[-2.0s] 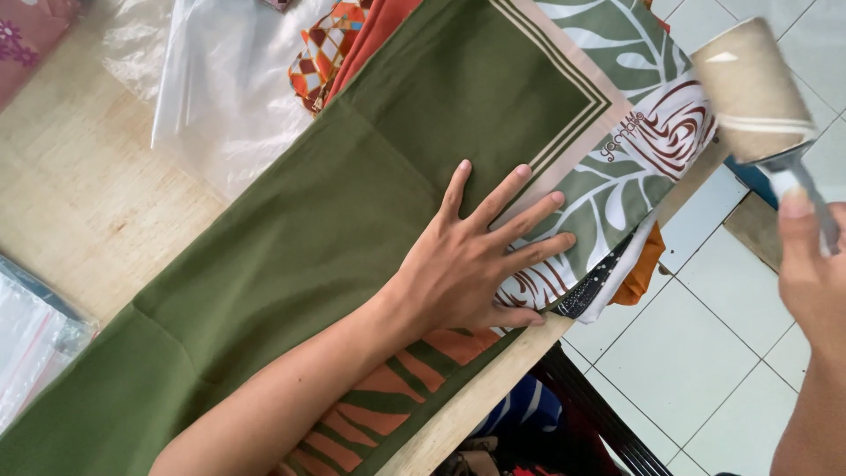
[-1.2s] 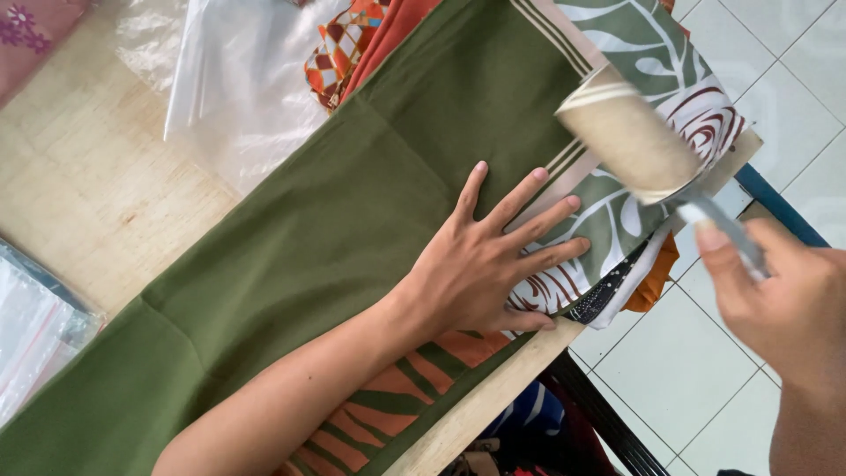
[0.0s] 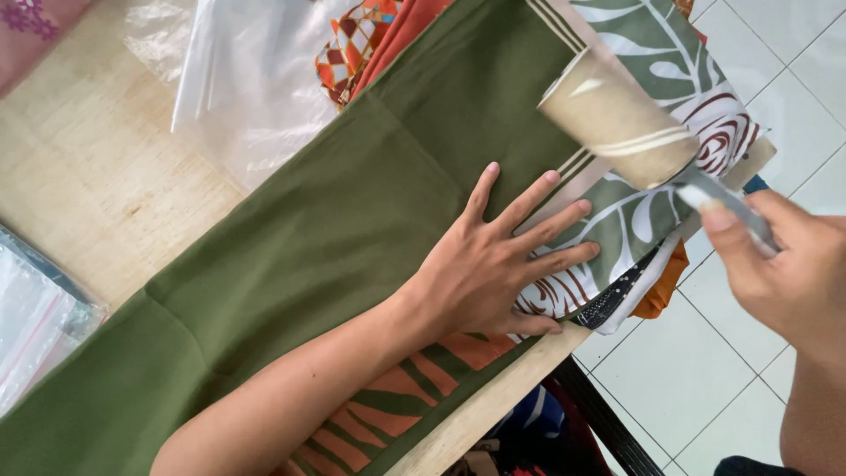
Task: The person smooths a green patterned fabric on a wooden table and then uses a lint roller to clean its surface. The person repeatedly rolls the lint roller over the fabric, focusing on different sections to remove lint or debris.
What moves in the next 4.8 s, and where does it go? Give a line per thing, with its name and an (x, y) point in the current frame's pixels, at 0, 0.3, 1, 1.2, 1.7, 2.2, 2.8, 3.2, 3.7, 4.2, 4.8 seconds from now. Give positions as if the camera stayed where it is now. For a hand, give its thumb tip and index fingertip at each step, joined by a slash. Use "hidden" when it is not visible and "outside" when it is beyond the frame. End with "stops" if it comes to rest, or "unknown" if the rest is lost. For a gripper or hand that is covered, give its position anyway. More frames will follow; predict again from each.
lint roller: (624, 124) (700, 63) (643, 124) (622, 130) (588, 156) (701, 25) outside (642, 21) (573, 69) outside (615, 49)
left hand: (563, 333)/(602, 248) (563, 333)/(603, 248) (563, 332)/(602, 247) (563, 332)/(603, 246) (652, 243)/(678, 232) (671, 294)/(691, 215) (674, 299)/(693, 218) stops
right hand: (713, 206)/(761, 262) (744, 153)/(779, 194) (712, 212)/(732, 227) (691, 206)/(724, 232) (689, 238)/(691, 220) (760, 103)/(776, 160) (732, 49)/(767, 114) (720, 77)/(751, 129) (664, 110)/(688, 150) (704, 10)/(705, 75) (725, 93)/(721, 135)

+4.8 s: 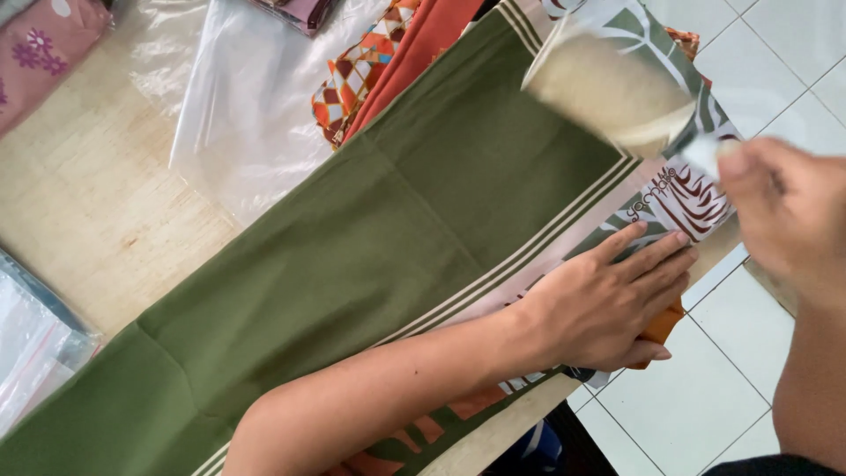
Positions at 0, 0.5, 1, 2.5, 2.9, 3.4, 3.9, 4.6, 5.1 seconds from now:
lint roller: (616, 95) (674, 57) (644, 172) (588, 208) (445, 149) (420, 223) (414, 125) (396, 86) (398, 78)
left hand: (668, 357)/(691, 271) (669, 360)/(693, 271) (669, 355)/(693, 268) (395, 352)/(391, 331) (266, 318)/(231, 259) (367, 436)/(364, 379) outside/(429, 424) (390, 437)/(408, 388) (323, 207)/(261, 140)
right hand: (728, 150)/(725, 188) (747, 114)/(775, 161) (740, 232)/(748, 248) (666, 290)/(699, 293) (538, 215)/(563, 209) (495, 203)/(533, 201) (493, 97)/(525, 99) (486, 110)/(505, 148) (496, 102)/(502, 152)

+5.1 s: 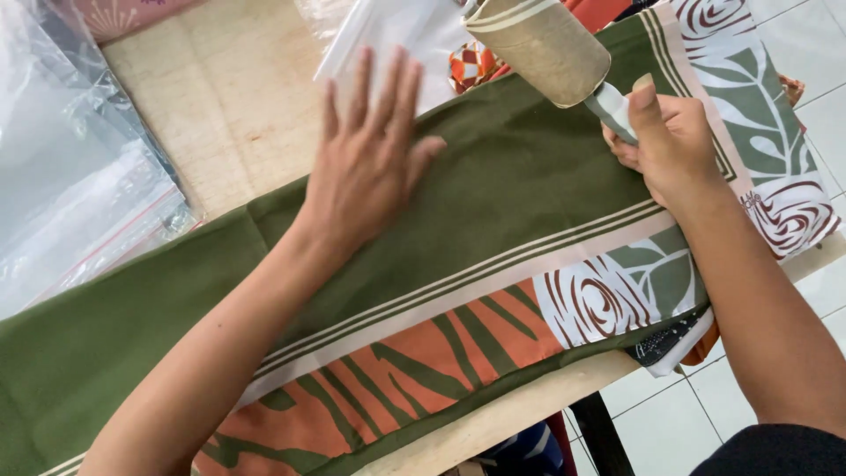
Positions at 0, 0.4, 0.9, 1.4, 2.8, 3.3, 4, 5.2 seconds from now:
lint roller: (546, 46) (541, 48) (609, 153) (640, 117) (569, 55) (568, 136) (518, 51) (425, 150)
left hand: (445, 145)/(420, 66) (477, 168)/(463, 119) (556, 365)/(598, 307) (551, 370)/(595, 315) (549, 375)/(597, 318) stops
right hand: (640, 82)/(613, 138) (637, 88)/(612, 125) (695, 122)/(705, 125) (724, 74)/(720, 86) (658, 43)/(685, 69) (642, 95)/(661, 103) (599, 34)/(625, 45) (501, 118)/(512, 107)

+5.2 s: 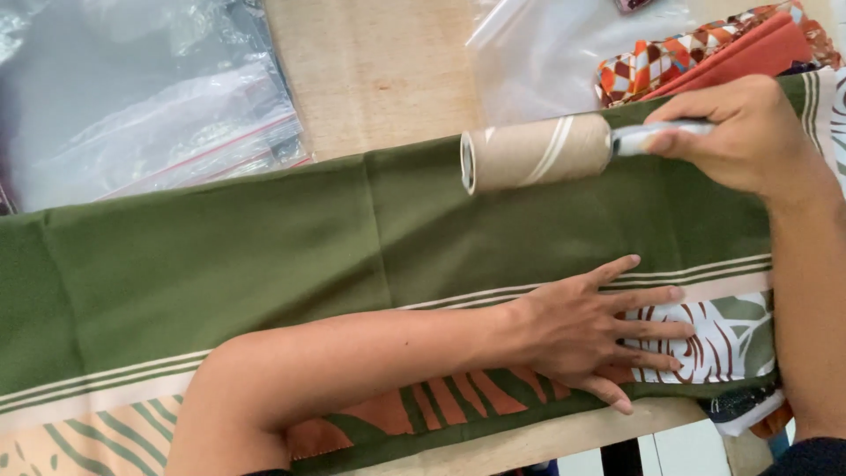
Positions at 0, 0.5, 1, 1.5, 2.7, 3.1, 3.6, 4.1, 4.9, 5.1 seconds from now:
lint roller: (545, 152) (527, 154) (490, 218) (491, 196) (474, 132) (478, 161) (473, 153) (471, 144) (494, 74) (491, 78)
left hand: (624, 411)/(686, 365) (389, 231)/(378, 214) (412, 277)/(365, 164) (414, 289)/(363, 159) (412, 290)/(363, 158) (412, 291)/(363, 157) (412, 290)/(363, 158) (411, 292)/(362, 158) (444, 291)/(442, 201) (453, 219)/(449, 217)
right hand: (645, 142)/(653, 134) (616, 146)/(635, 174) (568, 199)/(589, 199) (570, 185)/(598, 189) (553, 136)/(606, 165) (552, 146)/(604, 183) (550, 138)/(623, 175) (549, 133)/(622, 178) (580, 93)/(602, 155) (578, 97)/(606, 159)

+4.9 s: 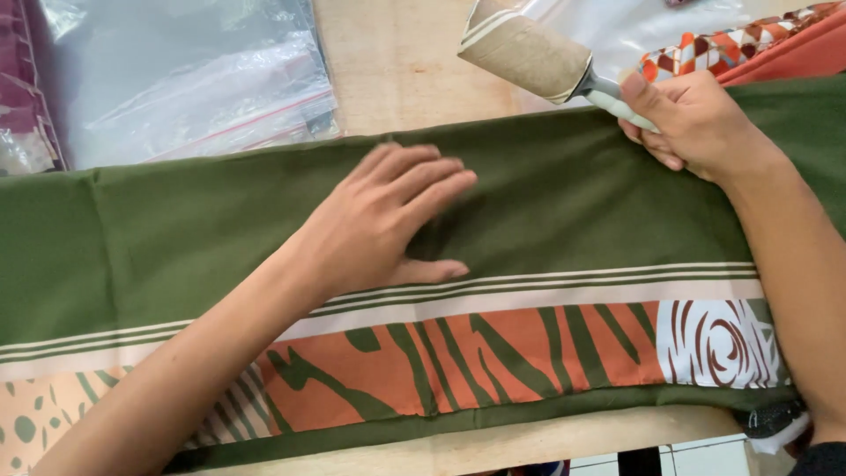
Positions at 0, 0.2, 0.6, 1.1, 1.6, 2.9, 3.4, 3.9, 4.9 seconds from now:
lint roller: (533, 58) (530, 62) (527, 84) (577, 162) (564, 210) (589, 210) (598, 177) (591, 191) (582, 325)
left hand: (470, 270)/(474, 178) (483, 199)/(479, 197) (478, 249)/(463, 126) (471, 268)/(475, 124) (454, 276)/(478, 149) (454, 277)/(474, 142) stops
right hand: (622, 79)/(641, 146) (620, 83)/(644, 150) (648, 87)/(644, 152) (674, 205)/(676, 217) (663, 237)/(663, 235) (703, 225)/(709, 252) (707, 208)/(710, 243) (698, 220)/(723, 262) (697, 310)/(686, 319)

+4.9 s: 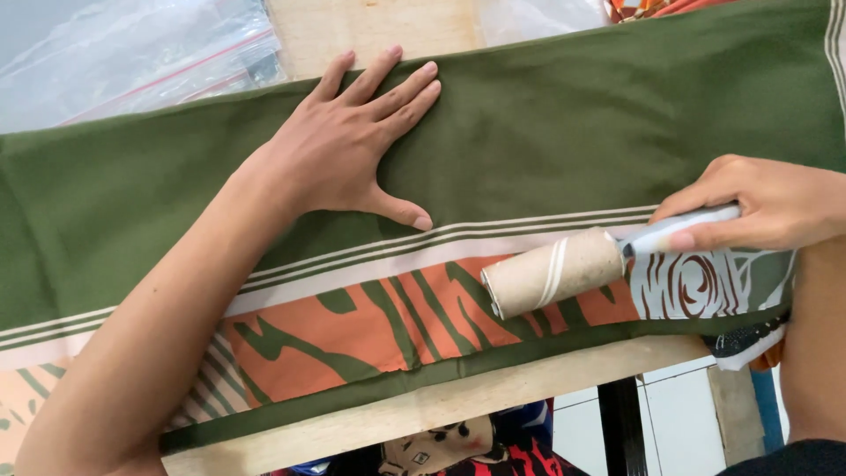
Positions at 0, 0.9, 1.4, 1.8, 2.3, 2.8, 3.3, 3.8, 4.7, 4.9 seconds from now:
lint roller: (559, 271) (590, 255) (579, 239) (588, 166) (554, 188) (526, 177) (503, 229) (561, 126) (499, 183) (469, 164)
left hand: (427, 233)/(437, 84) (426, 232)/(437, 81) (426, 229)/(437, 81) (427, 228)/(438, 78) (436, 225)/(425, 99) (406, 404)/(431, 329) (367, 312)/(336, 213) (366, 326)/(324, 203) (425, 453)/(463, 344) (423, 452)/(462, 343)
right hand: (671, 244)/(659, 255) (709, 266)/(689, 272) (696, 264)/(705, 288) (701, 208)/(705, 242) (662, 228)/(690, 255) (639, 221)/(641, 253) (614, 247)/(618, 260) (654, 195)/(669, 230) (610, 188)/(611, 198) (578, 173)/(571, 159)

